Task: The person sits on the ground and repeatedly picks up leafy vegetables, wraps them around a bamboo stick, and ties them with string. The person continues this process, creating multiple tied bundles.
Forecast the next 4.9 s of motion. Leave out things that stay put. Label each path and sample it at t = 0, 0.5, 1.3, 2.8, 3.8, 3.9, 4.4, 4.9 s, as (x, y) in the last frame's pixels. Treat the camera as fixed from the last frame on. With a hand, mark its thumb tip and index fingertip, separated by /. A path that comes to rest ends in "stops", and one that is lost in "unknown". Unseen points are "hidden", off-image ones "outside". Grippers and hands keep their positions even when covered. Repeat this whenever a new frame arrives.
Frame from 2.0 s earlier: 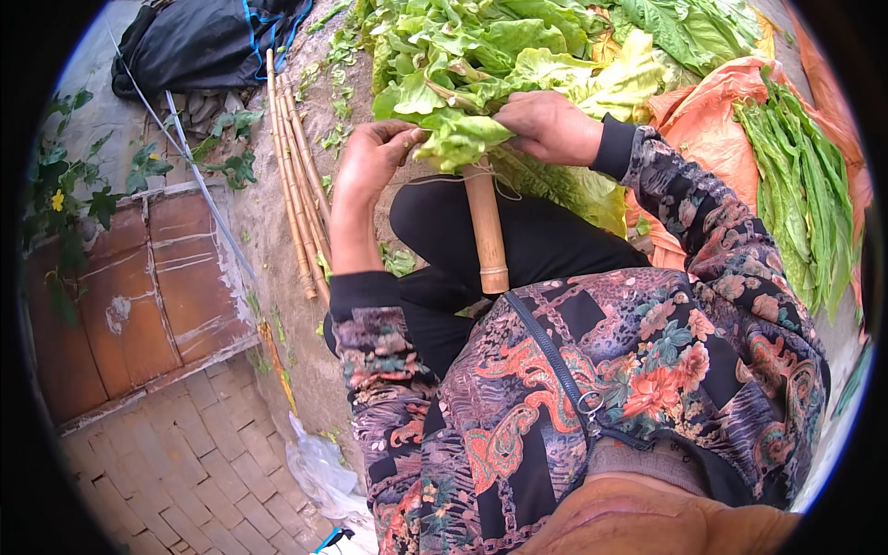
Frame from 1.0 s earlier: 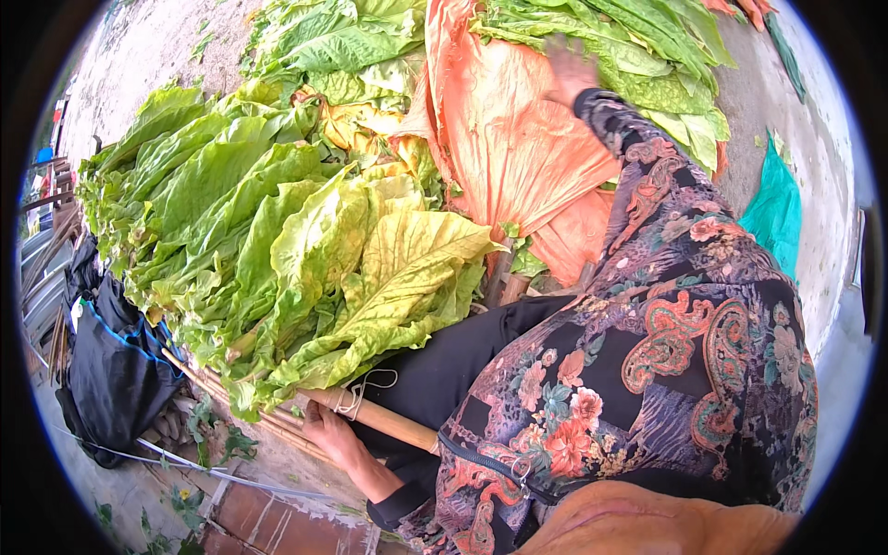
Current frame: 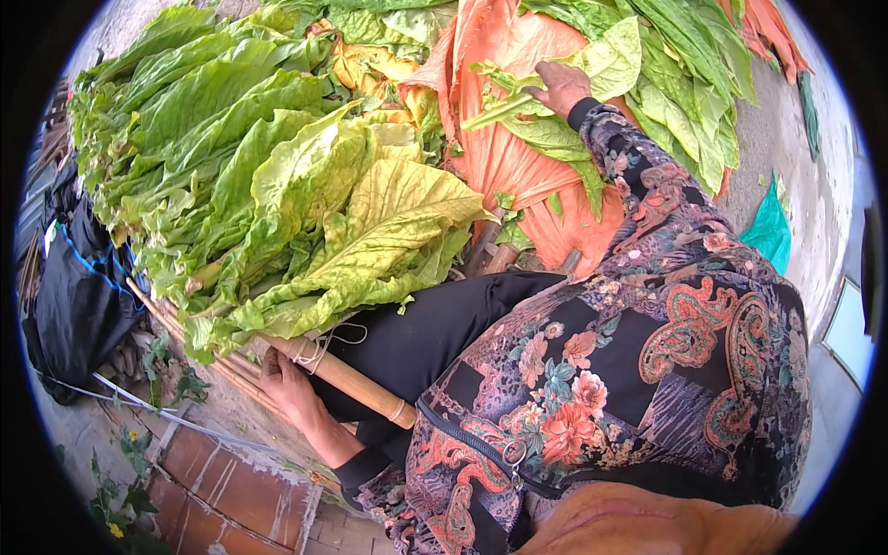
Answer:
thick bamboo pole: (350, 382) (350, 382) (350, 382) (350, 382) (357, 302) (359, 310) (359, 348) (353, 350)
white string: (322, 347) (330, 354) hidden (320, 276) (328, 355) (332, 335) (341, 311) (277, 375)
bunch of green leaves: (555, 104) (537, 147) (378, 219) (381, 144) (356, 161) (354, 165) (413, 212) (406, 221)
left hand: (278, 350)/(282, 338) (284, 353)/(289, 347) (303, 291)/(275, 268) (297, 305)/(300, 298) (313, 384)/(322, 381) (307, 358)/(314, 356) (275, 335)/(283, 330) (281, 408)/(289, 393)
right hand: (528, 91)/(540, 72) (517, 143)/(518, 125) (339, 256)/(344, 242) (340, 167)/(315, 164) (307, 278)/(295, 257) (293, 271)/(283, 256) (329, 263)/(312, 257) (329, 259)/(305, 252)

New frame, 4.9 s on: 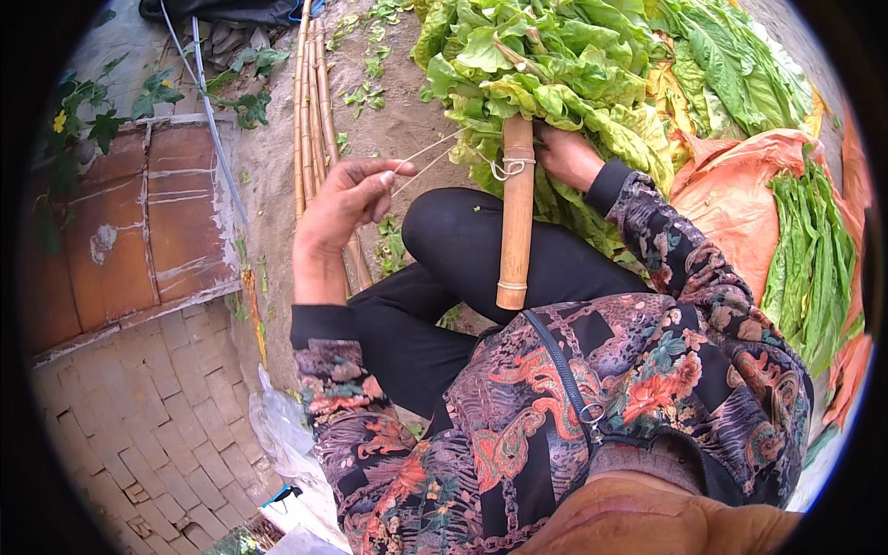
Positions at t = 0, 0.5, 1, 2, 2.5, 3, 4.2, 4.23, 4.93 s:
thick bamboo pole: (516, 211) (513, 203) (486, 196) stops
white string: (433, 155) (473, 210) (552, 189) (478, 150) (494, 150) (504, 154) (422, 145) (392, 148) (406, 158)
bunch of green leaves: (569, 194) (537, 203) (546, 211) (563, 228) (563, 228) (563, 228) hidden hidden hidden
bunch of green leaves: hidden hidden hidden (776, 252) (680, 263) (662, 244) (594, 89) (579, 79) (541, 112)
left hand: (399, 177)/(416, 177) (517, 276)/(522, 248) (601, 239)/(611, 233) (542, 181)/(547, 181) (551, 178)/(556, 175) (566, 206)/(570, 198) (382, 158)/(396, 156) (358, 152)/(370, 154) (367, 210)/(362, 158)
right hand: (532, 149)/(521, 125) (500, 137)/(499, 121) (539, 180)/(531, 163) (769, 295)/(772, 289) (671, 285)/(685, 285) (694, 225)/(700, 215) (502, 129)/(481, 120) (504, 129)/(477, 120) (483, 143)/(469, 136)

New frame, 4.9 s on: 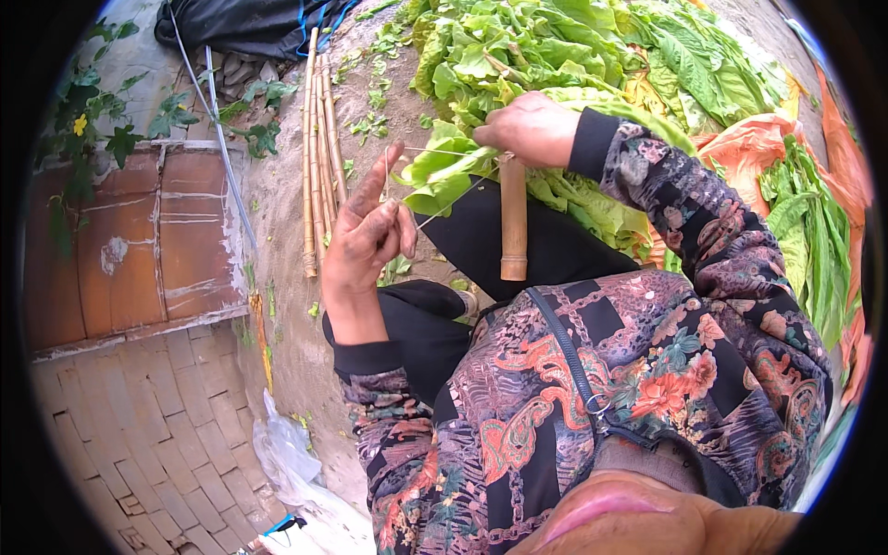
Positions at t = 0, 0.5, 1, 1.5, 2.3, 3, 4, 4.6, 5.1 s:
white string: (433, 153) (471, 169) (451, 175) (545, 150) (536, 138) (534, 117) (453, 136) (546, 164) hidden
bunch of green leaves: (569, 104) (559, 95) (618, 118) (644, 136) (644, 136) hidden hidden hidden hidden
bunch of green leaves: hidden (730, 206) (730, 206) (734, 230) (703, 254) (657, 173) (589, 162) (581, 161) (604, 198)
left hand: (391, 207)/(387, 152) (438, 132)/(442, 137) (427, 144)/(430, 151) (589, 188)/(587, 193) (591, 175)/(595, 162) (592, 126)/(604, 134) (416, 148)/(423, 153) (479, 96)/(476, 111) (578, 137)/(562, 116)
right hand: (509, 146)/(495, 140) (530, 122)/(519, 112) (531, 110)/(539, 97) (702, 188)/(714, 184) (710, 206)/(720, 189) (721, 96)/(724, 69) (572, 171)/(562, 164) (550, 165)/(534, 144) (533, 145)/(525, 147)

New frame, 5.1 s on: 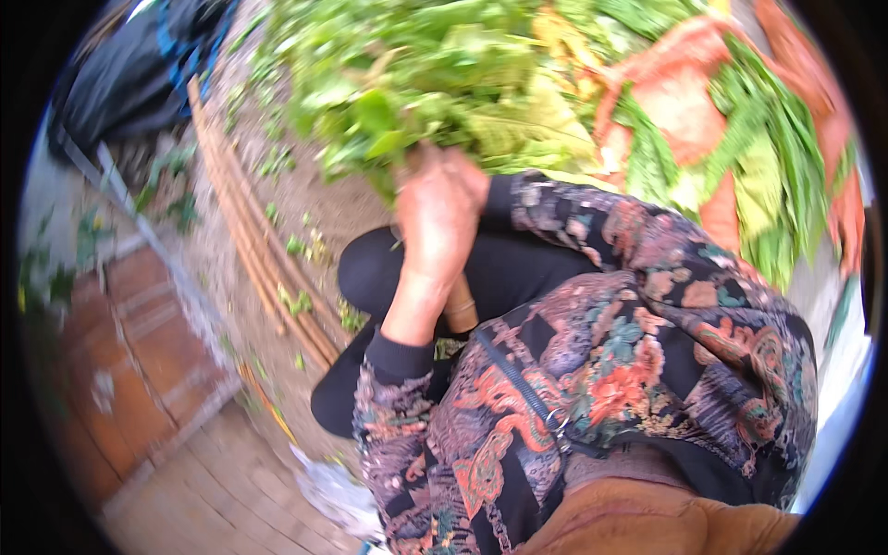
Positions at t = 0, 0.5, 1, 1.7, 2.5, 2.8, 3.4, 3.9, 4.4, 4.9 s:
white string: hidden hidden hidden hidden hidden hidden (397, 172) (406, 182) (413, 193) (416, 201)
bunch of green leaves: (501, 192) (532, 220) (532, 220) (532, 220) hidden hidden hidden hidden hidden hidden
bunch of green leaves: (645, 153) (631, 171) (668, 215) (638, 165) (495, 171) (562, 117) (493, 172) (457, 83) (456, 95) (445, 71)
left hand: (448, 162)/(427, 141) (411, 209)/(383, 178) (396, 213)/(368, 185) (401, 200)/(380, 169) (454, 174)/(406, 139) (425, 171)/(399, 138) (447, 195)/(422, 165) (371, 168)/(374, 165) (367, 184)/(369, 168) (374, 192)/(383, 170)
right hand: (410, 174)/(403, 178) (619, 134)/(636, 115) (711, 169)/(735, 174) (633, 139)/(653, 131) (523, 170)/(494, 148) (569, 50)/(544, 15) (486, 130)/(464, 109) (442, 129)/(412, 133) (438, 131)/(415, 124) (437, 121)/(409, 117)

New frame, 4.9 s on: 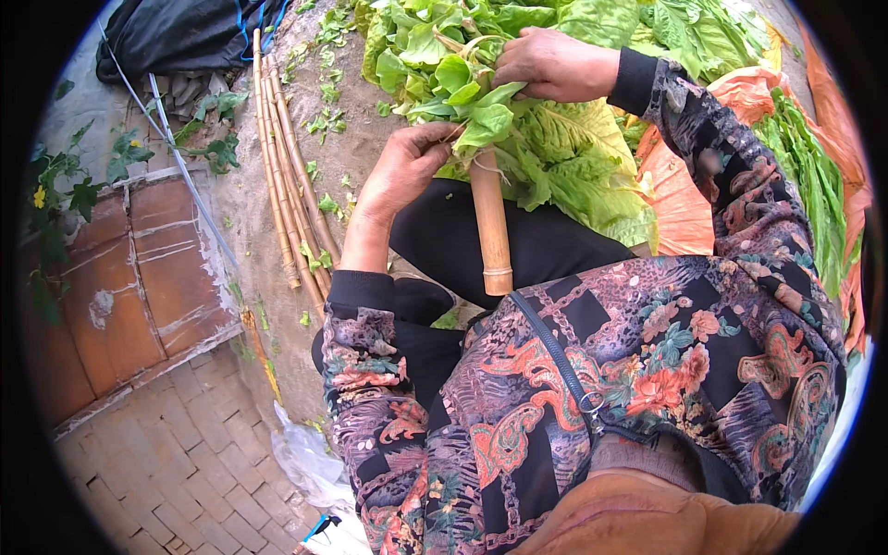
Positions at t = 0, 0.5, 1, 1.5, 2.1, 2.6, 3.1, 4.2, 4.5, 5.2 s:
white string: (486, 166) (484, 165) (483, 170) (480, 170) (475, 157) (468, 153) (465, 182) hidden hidden hidden
bunch of green leaves: (562, 35) (575, 50) (564, 35) (562, 65) (556, 72) (558, 64) (556, 70) (578, 162) stops
bunch of green leaves: hidden hidden hidden hidden hidden hidden hidden (775, 217) (776, 201) (802, 233)
left hand: (447, 149)/(460, 130) (460, 146)/(461, 125) (443, 158)/(460, 129) (461, 130)/(462, 119) (436, 136)/(444, 120) (407, 135)/(420, 122) (428, 158)/(433, 147) (461, 175)/(446, 169) (455, 164)/(439, 157) (448, 157)/(436, 161)
right hand: (524, 95)/(499, 84) (520, 100)/(507, 91) (509, 94)/(485, 89) (525, 108)/(511, 96) (514, 120)/(499, 101) (511, 121)/(492, 105) (512, 136)/(493, 125) (757, 255)/(792, 253) (786, 247)/(785, 248) (796, 246)/(815, 238)

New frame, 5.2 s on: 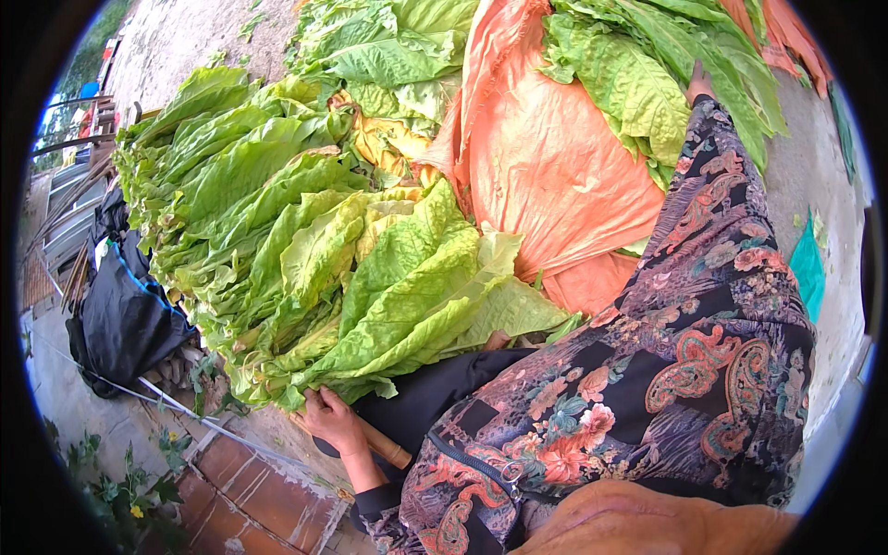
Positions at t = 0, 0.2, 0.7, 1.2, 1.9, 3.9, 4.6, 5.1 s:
bunch of green leaves: (680, 62) (669, 63) (658, 49) (659, 46) (650, 141) (387, 323) (378, 272) (358, 318)
left hand: (321, 388)/(321, 392) (318, 388)/(317, 393) (321, 390)/(323, 400) (322, 386)/(317, 388) (324, 373)/(315, 370) (349, 375)/(341, 370) (345, 369)/(343, 362) (307, 358)/(293, 349)
right hand: (686, 82)/(694, 53) (684, 80)/(681, 66) (683, 71)/(682, 54) (687, 81)/(679, 70) (595, 170)/(602, 154) (361, 353)/(365, 337) (326, 318)/(317, 293) (312, 370)/(315, 359)

